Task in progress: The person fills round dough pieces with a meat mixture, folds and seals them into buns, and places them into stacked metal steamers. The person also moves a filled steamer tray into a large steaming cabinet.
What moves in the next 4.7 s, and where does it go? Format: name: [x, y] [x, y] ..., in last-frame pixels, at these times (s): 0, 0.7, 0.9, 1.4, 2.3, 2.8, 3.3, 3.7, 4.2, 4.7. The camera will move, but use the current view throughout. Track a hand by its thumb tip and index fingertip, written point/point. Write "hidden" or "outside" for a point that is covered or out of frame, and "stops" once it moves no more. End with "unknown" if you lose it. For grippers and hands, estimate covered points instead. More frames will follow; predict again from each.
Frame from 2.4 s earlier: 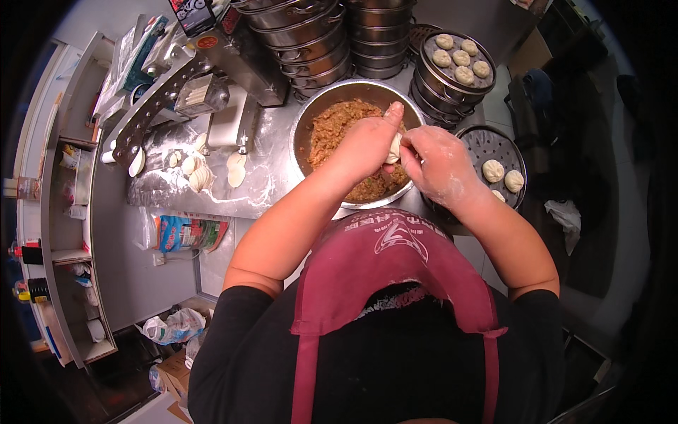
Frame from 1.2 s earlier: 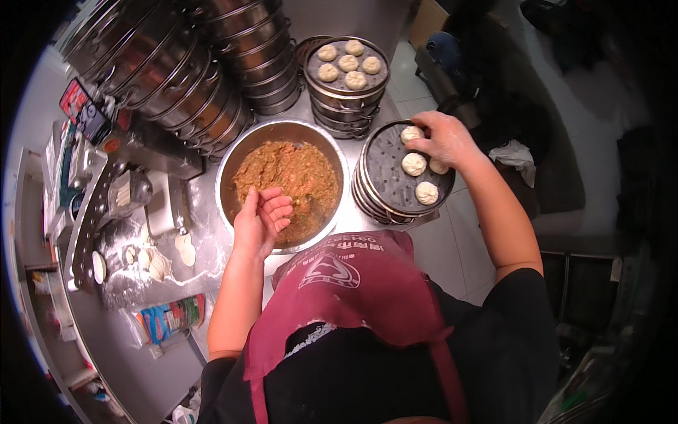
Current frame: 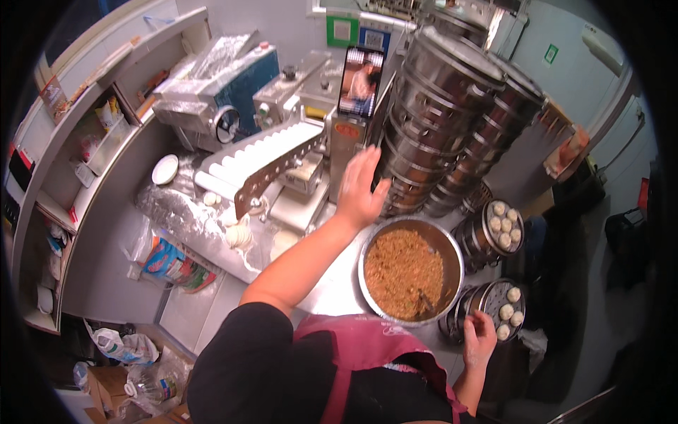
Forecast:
dough wrapper / bun: hidden [283, 240] [282, 247] [298, 259] [315, 254] [353, 256] [397, 248] [394, 259] [404, 278] [417, 295]
flat metal filling spatula: [424, 302] [424, 302] [425, 304] hidden hidden [417, 288] [407, 272] [413, 288] hidden hidden
left hand: [384, 183]/[374, 154] [286, 252]/[273, 246] [289, 252]/[275, 252] [299, 253]/[301, 250] [312, 245]/[323, 245] [347, 241]/[357, 244] [390, 232]/[397, 233] [395, 252]/[402, 246] [407, 274]/[415, 265] [420, 295]/[426, 284]
right hand: [468, 323]/[476, 313] [433, 294]/[435, 298] [427, 303]/[435, 302] [420, 298]/[422, 298] [436, 280]/[436, 283] [418, 286]/[414, 285] [419, 298]/[417, 284] [419, 287]/[421, 288] [420, 281]/[420, 282] [429, 294]/[429, 292]

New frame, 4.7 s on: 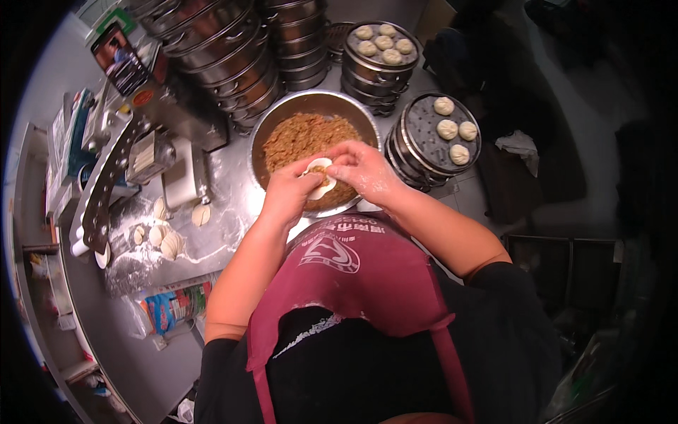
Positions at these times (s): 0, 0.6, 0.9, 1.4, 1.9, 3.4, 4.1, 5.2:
dough wrapper / bun: [320, 177] [364, 150] [369, 146] [372, 146] [375, 145] [373, 127] [365, 134] [367, 131]
left hand: [322, 176]/[325, 158] [359, 143]/[363, 133] [372, 144]/[367, 128] [370, 145]/[374, 129] [375, 141]/[374, 128] [370, 124]/[368, 109] [340, 112]/[375, 120] [345, 98]/[376, 124]
right hand: [329, 168]/[332, 165] [377, 143]/[382, 142] [378, 142]/[382, 139] [379, 141]/[380, 140] [382, 144]/[383, 136] [389, 131]/[390, 124] [379, 129]/[379, 117] [381, 125]/[380, 114]

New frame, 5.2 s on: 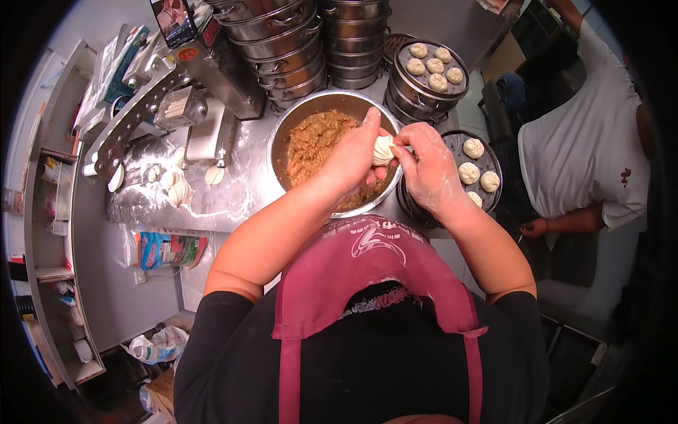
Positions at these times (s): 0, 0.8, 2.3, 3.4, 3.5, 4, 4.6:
dough wrapper / bun: [382, 149] [382, 150] [385, 159] [452, 151] stops
stack of round dough wrappers: [179, 193] [179, 193] [179, 193] [179, 193] [179, 193] [179, 192] [197, 193]
left hand: [371, 111]/[394, 145] [384, 108]/[393, 146] [370, 116]/[406, 147] [250, 183]/[257, 182] [244, 186]/[246, 186] [175, 194]/[172, 200] [216, 165]/[213, 167]
right hand: [397, 148]/[400, 136] [396, 151]/[397, 142] [401, 180]/[405, 140] [437, 175]/[442, 184] [417, 177]/[422, 185] [373, 184]/[379, 183] [345, 183]/[357, 179]

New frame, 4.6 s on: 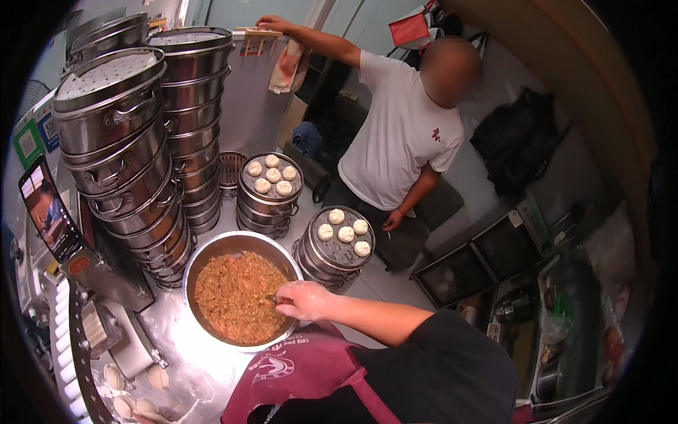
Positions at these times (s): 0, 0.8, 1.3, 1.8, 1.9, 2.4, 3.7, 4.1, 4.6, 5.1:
dough wrapper / bun: hidden hidden [183, 384] [184, 383] [184, 384] [184, 384] [194, 352] [189, 343] [212, 297] [215, 296]
flat metal filling spatula: [272, 299] [275, 303] [275, 303] [275, 303] [275, 303] [275, 303] [244, 274] [243, 291] [247, 286] [230, 303]
stack of round dough wrappers: [158, 406] [181, 391] [187, 387] stops
left hand: [145, 370]/[142, 374] [183, 388]/[169, 389] [204, 386]/[194, 391] [204, 387]/[195, 389] [203, 387]/[195, 389] [204, 387]/[199, 389] [192, 353]/[192, 343] [182, 343]/[184, 329] [205, 294]/[206, 285] [192, 297]/[203, 280]
right hand: [280, 309]/[283, 300] [288, 306]/[288, 298] [291, 296]/[292, 291] [292, 299]/[294, 293] [292, 299]/[294, 294] [292, 302]/[294, 296] [251, 272]/[250, 272] [252, 288]/[253, 291] [260, 293]/[251, 284] [261, 307]/[243, 302]

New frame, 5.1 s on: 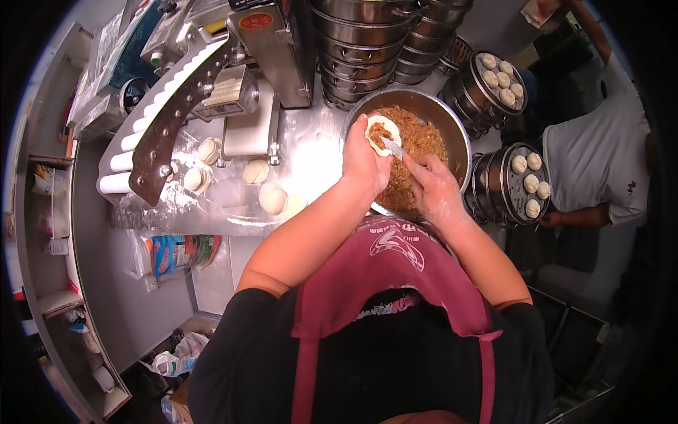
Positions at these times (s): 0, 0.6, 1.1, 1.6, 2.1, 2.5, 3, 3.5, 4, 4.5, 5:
dough wrapper / bun: [382, 135] [333, 162] [322, 169] [370, 136] [370, 157] [390, 182] [414, 196] [456, 189] [465, 171] [469, 177] [476, 178]
flat metal filling spatula: [396, 149] [418, 139] [399, 151] [382, 146] hidden hidden hidden hidden hidden hidden hidden
left hand: [358, 120]/[381, 113] [316, 150]/[331, 144] [305, 158]/[320, 151] [351, 125]/[366, 120] [366, 146]/[371, 138] [392, 177]/[397, 162] [421, 197]/[421, 176] [460, 190]/[463, 179] [464, 162]/[467, 149] [473, 177]/[472, 159] [476, 177]/[477, 163]
right hand: [419, 177]/[408, 159] [428, 148]/[425, 144] [413, 154]/[408, 154] [412, 174]/[400, 159] [430, 185]/[434, 187] [407, 173]/[404, 176] [433, 191]/[432, 183] [473, 188]/[474, 182] [479, 170]/[480, 168] [484, 184]/[486, 177] [485, 179]/[485, 174]

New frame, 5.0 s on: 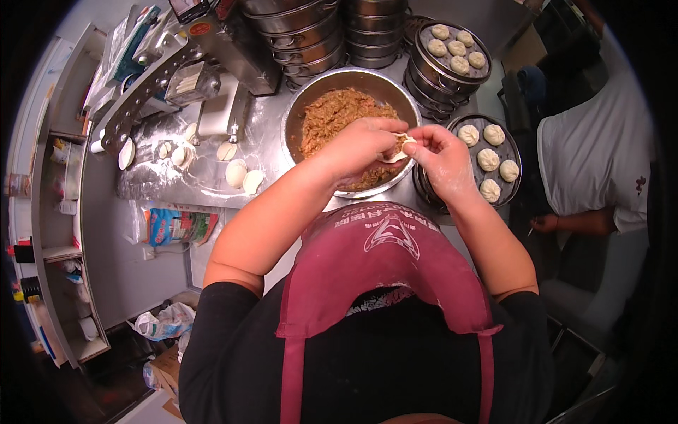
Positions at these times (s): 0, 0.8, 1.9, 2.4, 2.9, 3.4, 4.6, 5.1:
dough wrapper / bun: [398, 146] [396, 145] [395, 129] [396, 134] [390, 144] [387, 142] [384, 132] [383, 132]
left hand: [393, 143]/[406, 132] [396, 137]/[405, 127] [394, 123]/[398, 109] [393, 122]/[406, 118] [371, 108]/[400, 134] [377, 102]/[397, 139] [390, 92]/[397, 133] [389, 90]/[395, 132]
right hand: [409, 147]/[411, 143] [407, 148]/[411, 142] [408, 139]/[411, 131] [409, 135]/[411, 127] [405, 145]/[404, 130] [404, 144]/[404, 136] [397, 137]/[399, 128] [396, 134]/[399, 128]

